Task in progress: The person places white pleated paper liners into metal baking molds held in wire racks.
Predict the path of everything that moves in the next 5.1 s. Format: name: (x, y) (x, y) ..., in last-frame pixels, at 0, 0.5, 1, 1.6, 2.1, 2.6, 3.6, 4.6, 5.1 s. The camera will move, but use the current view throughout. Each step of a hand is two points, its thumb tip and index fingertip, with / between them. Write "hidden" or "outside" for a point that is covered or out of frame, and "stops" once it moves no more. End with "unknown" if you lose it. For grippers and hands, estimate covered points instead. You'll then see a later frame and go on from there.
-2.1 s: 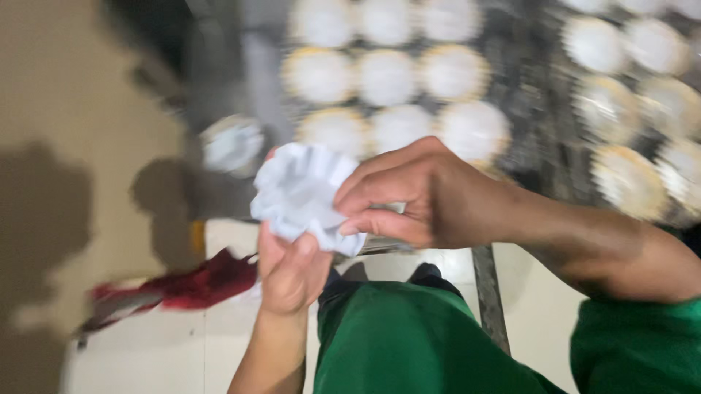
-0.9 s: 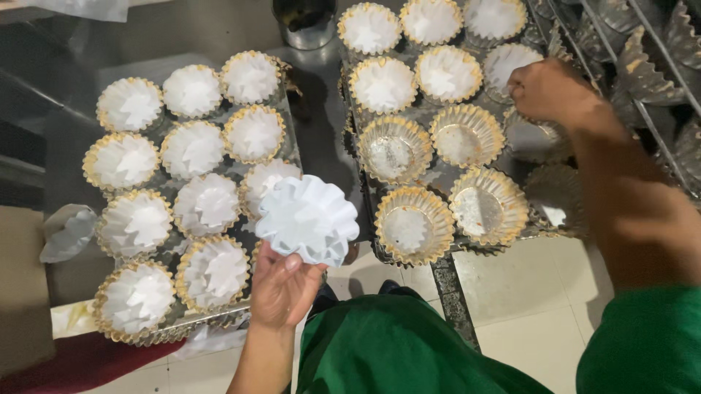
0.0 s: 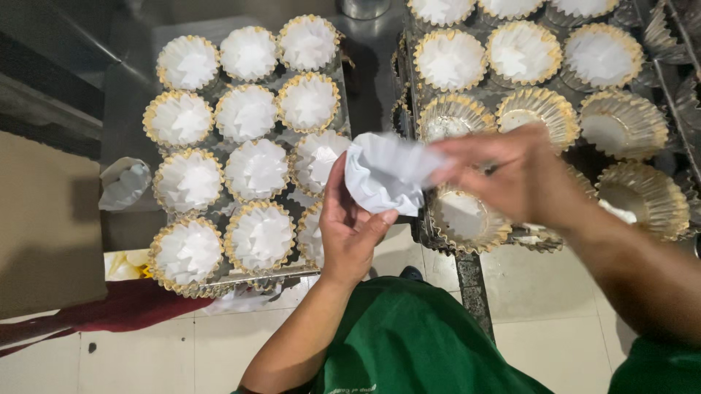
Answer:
stack of white paper liners: (381, 177) (371, 178) (383, 179) (381, 178) (385, 182) (403, 182) (390, 183) (356, 190) (355, 191)
white pleated paper liner: (407, 159) (450, 125) stops
white pleated paper liner: hidden hidden hidden (540, 102) (520, 119) stops
white pleated paper liner: hidden hidden hidden hidden hidden hidden (639, 71) (607, 126) (607, 126)
left hand: (391, 212)/(347, 155) (376, 216)/(337, 159) (395, 218)/(352, 155) (387, 216)/(347, 158) (390, 220)/(351, 160) (413, 222)/(372, 158) (399, 221)/(358, 161) (366, 230)/(319, 172) (366, 231)/(319, 174)
right hand: (446, 173)/(439, 167) (470, 153)/(446, 135) (426, 211)/(393, 175) (551, 119)/(533, 117) (533, 138)/(511, 115) (440, 215)/(419, 176) (644, 99)/(643, 90) (458, 227)/(477, 210) (568, 204)/(550, 194)

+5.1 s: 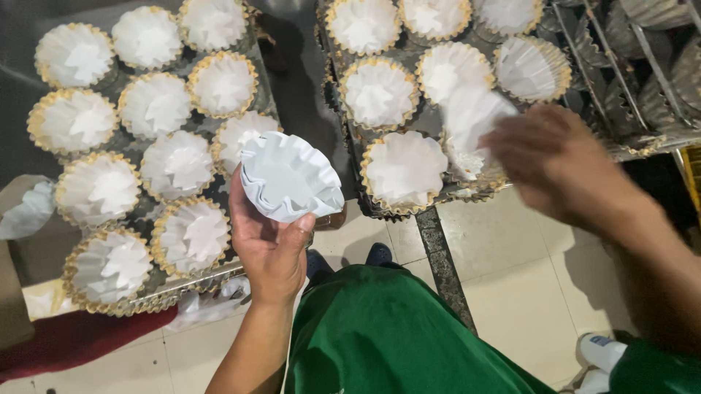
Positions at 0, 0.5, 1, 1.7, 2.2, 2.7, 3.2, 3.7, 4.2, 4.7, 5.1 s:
stack of white paper liners: (289, 177) (286, 178) (271, 183) (289, 183) (347, 190) (362, 196) (306, 225) (315, 253) (338, 256) (339, 259) (332, 265)
rack of fluted metal molds: (445, 46) (445, 46) (445, 46) (445, 46) (445, 46) (445, 46) (445, 46) (445, 46) (445, 46) (452, 42) (461, 41)
white pleated paper liner: (507, 11) (507, 11) (507, 11) (507, 11) (507, 11) (507, 11) (507, 11) hidden hidden hidden (587, 5)
white pleated paper liner: (378, 93) (378, 93) (378, 93) (378, 93) (378, 93) (378, 93) (378, 93) (378, 93) (378, 93) (387, 94) (392, 92)
white pleated paper liner: (529, 68) (524, 64) (543, 40) (525, 66) (525, 66) (525, 66) (525, 66) (525, 66) (525, 66) (537, 64) (548, 67)
white pleated paper liner: (478, 120) (475, 146) (475, 146) (475, 146) (475, 146) (475, 146) (475, 146) (475, 146) (475, 146) (477, 150) (481, 150)
white pleated paper liner: hidden hidden hidden hidden hidden hidden (552, 97) (539, 130) (550, 141) (552, 139) (561, 141)
left hand: (307, 218)/(248, 165) (306, 221)/(244, 166) (294, 225)/(227, 173) (305, 225)/(243, 170) (365, 240)/(314, 169) (368, 245)/(324, 168) (288, 260)/(290, 199) (303, 258)/(323, 217) (338, 259)/(345, 220) (337, 263)/(349, 224) (329, 270)/(328, 223)
right hand: (504, 153)/(486, 146) (529, 83)/(518, 82) (571, 65)/(573, 64) (427, 194)/(407, 180) (388, 229)/(366, 199) (398, 231)/(390, 200) (595, 161)/(586, 131) (545, 159)/(530, 143) (606, 176)/(599, 169) (575, 159)/(565, 157) (588, 161)/(584, 155)

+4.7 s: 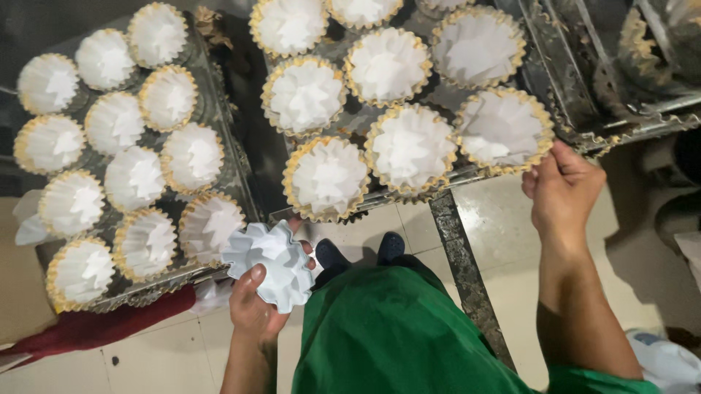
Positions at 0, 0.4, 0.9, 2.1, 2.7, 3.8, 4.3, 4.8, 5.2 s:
stack of white paper liners: (268, 264) (255, 271) (252, 270) outside (35, 378) (219, 181) (213, 205) (215, 204) (213, 197)
rack of fluted metal molds: (378, 33) (376, 33) (372, 23) (82, 117) (43, 194) stops
white pleated paper liner: hidden outside outside (132, 70) (109, 139) stops
white pleated paper liner: (303, 96) (297, 95) (290, 86) (17, 184) outside stops
white pleated paper liner: (388, 66) (384, 68) (381, 57) (94, 151) (50, 234) stops
white pleated paper liner: (478, 47) (479, 51) (478, 41) (170, 130) (137, 214) stops
white pleated paper liner: (326, 177) (314, 178) (308, 169) (27, 267) outside stops
white pleated paper liner: (411, 148) (403, 149) (403, 138) (108, 228) (66, 313) stops
white pleated paper liner: (504, 129) (503, 133) (508, 120) (191, 204) (151, 294) stops
white pleated paper liner: hidden hidden hidden hidden hidden hidden (246, 11) (257, 13) (224, 5)
left hand: (257, 269)/(289, 227) (241, 277)/(260, 228) (243, 283)/(273, 224) outside/(13, 309) (24, 381)/(42, 333) (207, 198)/(200, 159) (206, 223)/(199, 175) (207, 221)/(204, 173) (206, 223)/(196, 171)
right hand: (541, 148)/(530, 147) (551, 151)/(546, 144) (558, 142)/(561, 153) (278, 197)/(263, 180) (288, 222)/(284, 203) (202, 143)/(195, 127) (273, 0)/outside (265, 4)/outside (209, 27)/(230, 20)

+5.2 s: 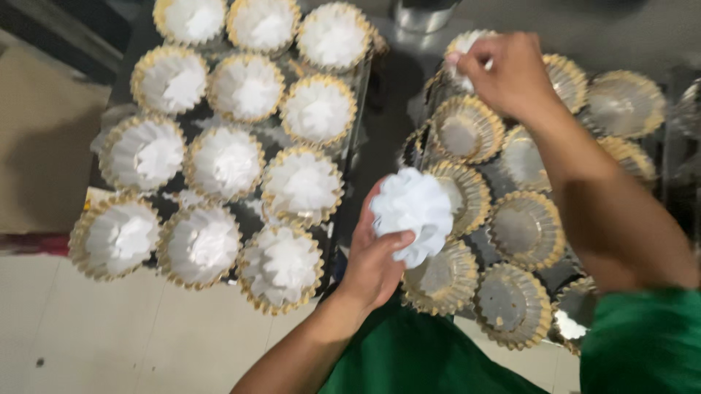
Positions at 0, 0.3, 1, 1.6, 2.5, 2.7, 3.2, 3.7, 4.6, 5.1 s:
stack of white paper liners: (412, 216) (418, 217) (413, 219) (416, 218) (415, 224) (413, 228) (408, 237) (410, 238) (388, 274) (357, 340)
white pleated paper liner: hidden hidden (539, 78) (543, 75) (543, 75) (543, 75) (543, 75) (543, 75) (524, 72) hidden
white pleated paper liner: hidden hidden hidden (597, 55) (613, 89) (634, 75) (625, 88) (618, 84) (600, 96) (600, 96)
left hand: (409, 239)/(394, 181) (418, 241)/(403, 178) (410, 236)/(403, 183) (416, 236)/(407, 184) (413, 243)/(405, 187) (412, 248)/(405, 191) (407, 258)/(398, 198) (409, 260)/(400, 201) (377, 293)/(382, 228) (356, 329)/(368, 314)
right hand: (455, 65)/(469, 68) (424, 186)/(427, 174) (576, 70)/(573, 71) (640, 45)/(632, 43) (649, 59)/(641, 54) (666, 48)/(670, 35) (650, 59)/(638, 42) (614, 84)/(646, 43) (549, 96)/(522, 89) (631, 166)/(614, 155)

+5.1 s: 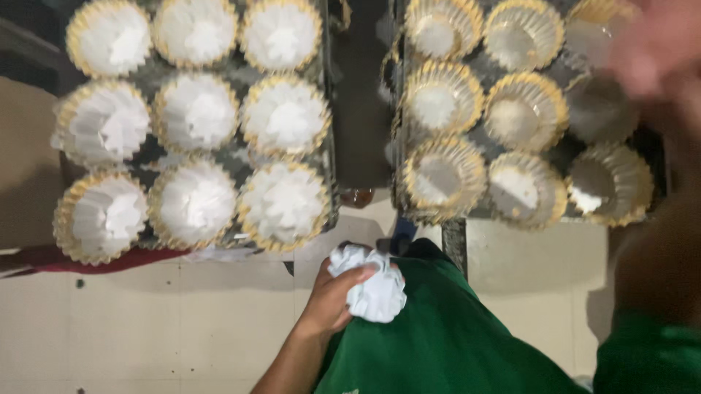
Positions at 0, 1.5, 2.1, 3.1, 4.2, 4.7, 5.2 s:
stack of white paper liners: (369, 283) (389, 257) (401, 302) (397, 281) (430, 229) (426, 227) (450, 223)
white pleated paper liner: hidden hidden hidden (421, 57) (454, 53) stops
white pleated paper liner: hidden hidden hidden hidden (511, 97) (515, 69) (546, 63)
left hand: (367, 273)/(377, 258) (381, 243)/(388, 237) (370, 304)/(390, 264) (372, 311)/(375, 225) (412, 248)/(413, 177) (408, 246)/(406, 174) (430, 248)/(425, 171)
right hand: (656, 65)/(637, 54) (552, 227)/(552, 226) (505, 289)/(516, 272) (446, 38)/(459, 23) (534, 76)/(540, 69) (528, 63)/(544, 56) (469, 180)/(467, 168)

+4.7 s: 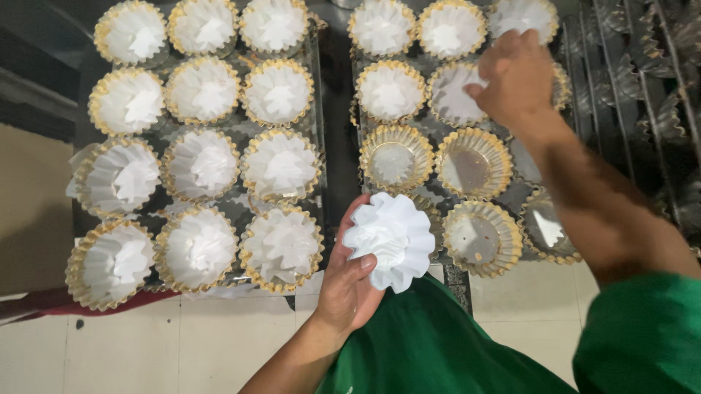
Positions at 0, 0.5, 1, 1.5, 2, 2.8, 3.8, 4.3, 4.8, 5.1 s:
stack of white paper liners: (388, 241) (410, 235) (411, 241) (400, 239) (401, 241) (390, 259) (429, 257) (417, 257) (415, 253) (424, 250)
white pleated paper liner: (457, 94) (471, 89) stops
left hand: (369, 259)/(368, 196) (389, 258)/(385, 192) (393, 258)/(394, 194) (381, 260)/(378, 194) (383, 266)/(374, 199) (372, 282)/(372, 212) (414, 276)/(411, 207) (402, 276)/(401, 207) (398, 272)/(398, 205) (409, 271)/(406, 204)
right hand: (471, 86)/(483, 80) (423, 195)/(421, 185) (558, 73)/(570, 72) (525, 87)/(531, 88) (418, 199)/(415, 192) (413, 137)/(415, 134) (439, 228)/(444, 213) (499, 140)/(506, 136) (491, 164)/(472, 158) (452, 201)/(458, 201)

